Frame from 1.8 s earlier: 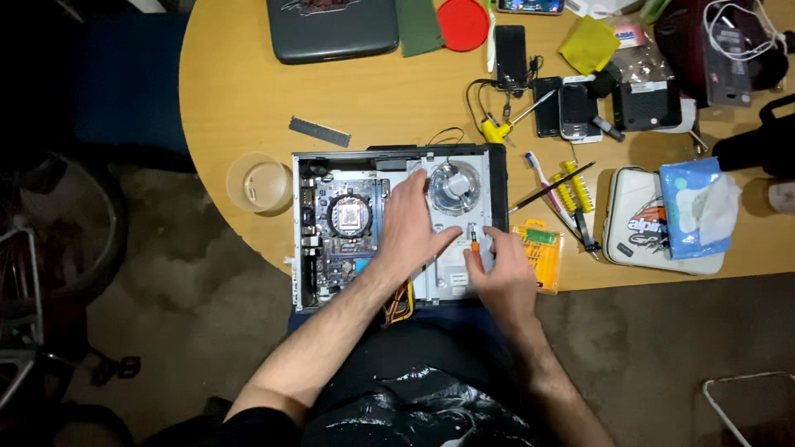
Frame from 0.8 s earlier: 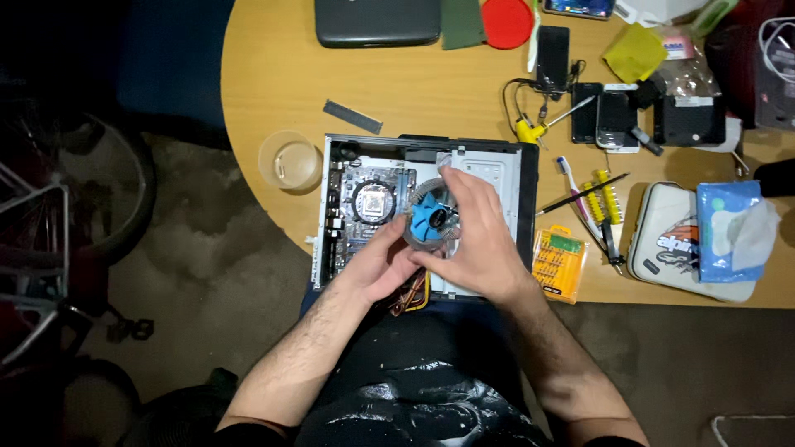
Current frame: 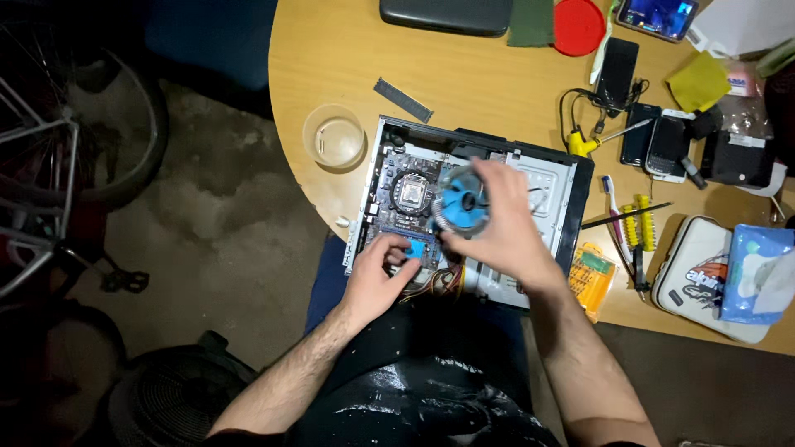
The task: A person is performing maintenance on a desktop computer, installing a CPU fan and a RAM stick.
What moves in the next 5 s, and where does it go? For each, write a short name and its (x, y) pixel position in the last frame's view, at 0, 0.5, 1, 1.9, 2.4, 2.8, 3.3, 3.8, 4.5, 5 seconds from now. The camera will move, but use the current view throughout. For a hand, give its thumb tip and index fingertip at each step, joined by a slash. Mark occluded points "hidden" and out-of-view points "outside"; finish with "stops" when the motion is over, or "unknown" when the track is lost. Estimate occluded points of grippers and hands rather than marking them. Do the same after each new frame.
CPU cooler fan with blue blades: (465, 201) (416, 190) (411, 191) (411, 187) (413, 190) (404, 186) stops
left hand: (416, 262)/(408, 246) (416, 230)/(381, 194) (412, 223)/(376, 189) (415, 229)/(375, 183) (430, 251)/(413, 201) (407, 225)/(379, 176) (398, 221)/(375, 171) (396, 221)/(376, 173) (405, 200)/(378, 163) (399, 202)/(375, 155)
right hand: (445, 240)/(471, 162) (408, 219)/(418, 161) (403, 217)/(413, 162) (411, 212)/(411, 158) (416, 212)/(414, 163) (405, 213)/(404, 162) (409, 215)/(404, 162) (406, 214)/(401, 164) (409, 198)/(400, 163) (408, 205)/(403, 160)

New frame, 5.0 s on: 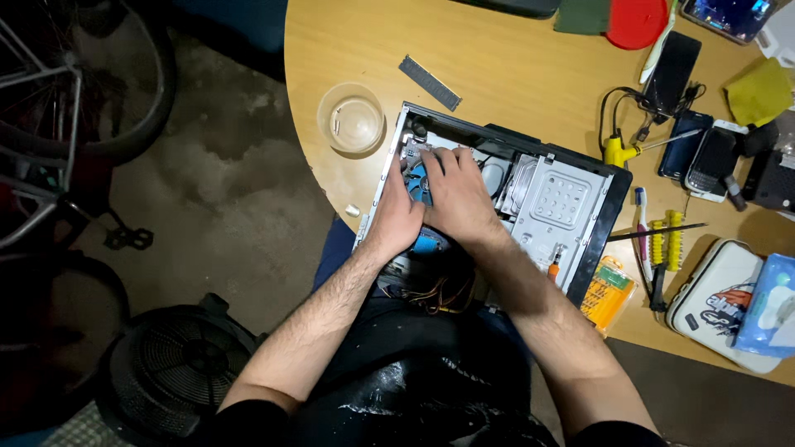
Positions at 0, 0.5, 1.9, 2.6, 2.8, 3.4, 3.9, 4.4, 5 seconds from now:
left hand: (416, 199)/(395, 146) (412, 210)/(395, 157) (439, 219)/(450, 162) (439, 217)/(453, 159) (438, 216)/(452, 159) (442, 216)/(449, 153) (433, 217)/(442, 152) (425, 210)/(437, 149) (414, 207)/(422, 151)
right hand: (425, 202)/(424, 153) (414, 209)/(430, 155) (460, 194)/(459, 182) (478, 178)/(472, 173) (481, 181)/(478, 181) (482, 173)/(475, 165) (506, 175)/(483, 173) (513, 199)/(493, 190) (507, 204)/(491, 194)

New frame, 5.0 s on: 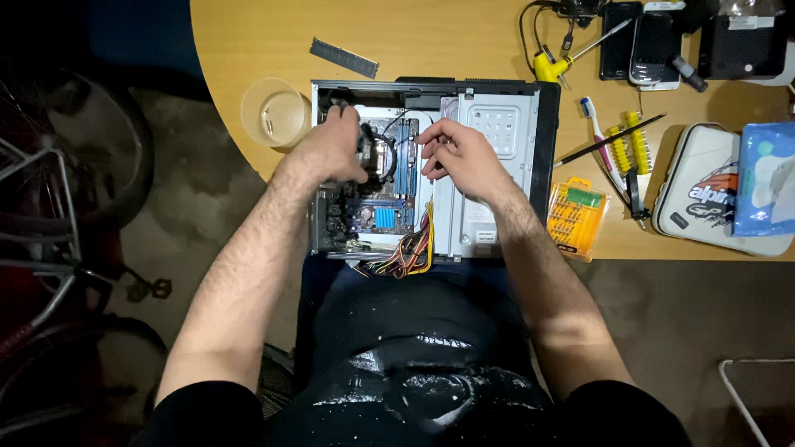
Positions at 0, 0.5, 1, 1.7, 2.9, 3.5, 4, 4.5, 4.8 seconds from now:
CPU cooler fan with blue blades: (356, 147) (347, 145) (346, 144) (383, 174) (383, 184) (381, 165) (386, 156) (376, 164) (377, 165)
left hand: (360, 180)/(354, 124) (347, 187)/(340, 134) (350, 185)/(333, 133) (397, 160)/(366, 144) (347, 160)/(344, 141) (338, 140)/(342, 134) (295, 163)/(269, 137) (347, 183)/(349, 190) (350, 179)/(351, 184)
right hand: (440, 149)/(421, 144) (444, 152)/(420, 147) (442, 160)/(413, 155) (417, 167)/(421, 129) (396, 205)/(376, 144) (385, 196)/(379, 129) (389, 188)/(382, 111) (384, 198)/(366, 124) (379, 192)/(358, 147)

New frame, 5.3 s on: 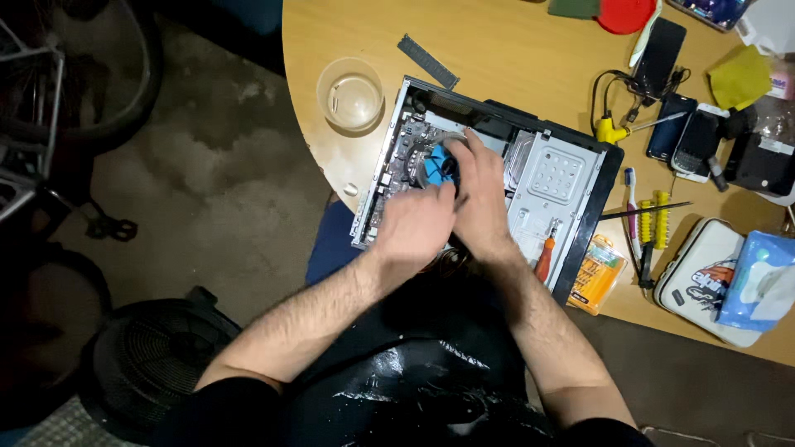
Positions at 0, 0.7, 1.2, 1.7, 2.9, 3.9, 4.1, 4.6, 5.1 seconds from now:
CPU cooler fan with blue blades: (442, 168) (450, 173) (434, 165) (425, 156) (421, 153) (423, 161) (424, 161) (423, 162) (430, 160)
left hand: (451, 211)/(443, 203) (409, 211)/(412, 209) (413, 203)/(388, 158) (422, 179)/(398, 145) (407, 192)/(397, 145) (408, 186)/(397, 145) (410, 187)/(402, 149) (411, 192)/(403, 149) (417, 207)/(390, 151)
right hand: (441, 185)/(448, 143) (432, 195)/(440, 163) (422, 188)/(420, 159) (424, 189)/(411, 161) (419, 179)/(423, 170) (421, 191)/(430, 131) (415, 193)/(426, 130) (415, 198)/(428, 130) (433, 196)/(445, 124)

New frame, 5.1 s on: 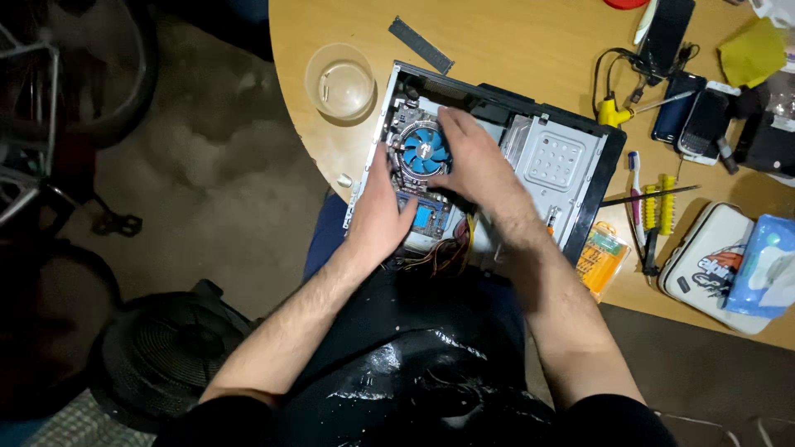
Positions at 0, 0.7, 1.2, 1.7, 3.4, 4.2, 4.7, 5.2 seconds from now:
left hand: (411, 199)/(382, 141) (411, 189)/(445, 127) (413, 186)/(445, 133) (428, 188)/(447, 127) (428, 187)/(449, 138) (431, 178)/(452, 129) (405, 213)/(395, 187) (431, 235)/(428, 224)
right hand: (427, 187)/(439, 113) (494, 168)/(486, 150) (500, 171)/(498, 141) (456, 165)/(450, 143) (480, 197)/(475, 172) unknown

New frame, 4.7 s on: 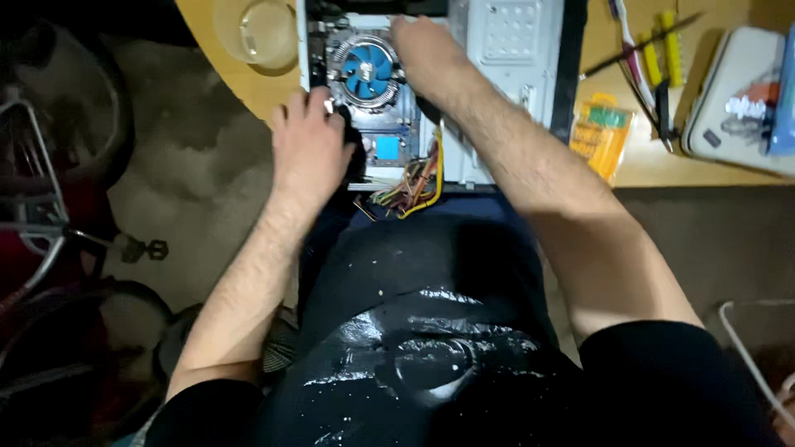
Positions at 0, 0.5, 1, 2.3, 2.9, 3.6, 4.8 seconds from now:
CPU cooler fan with blue blades: (366, 72) (359, 78) (348, 75) (341, 80) stops
left hand: (355, 150)/(334, 124) (378, 164)/(378, 154) (390, 173)/(381, 157) (310, 68)/(303, 86) (377, 130)/(338, 90) (394, 148)/(343, 98) (378, 101)/(331, 56)
right hand: (419, 48)/(402, 41) (365, 123)/(313, 48) (361, 118)/(313, 71) (325, 67)/(314, 67) (321, 26)/(314, 30) (285, 56)/(281, 72) (342, 22)/(333, 13)

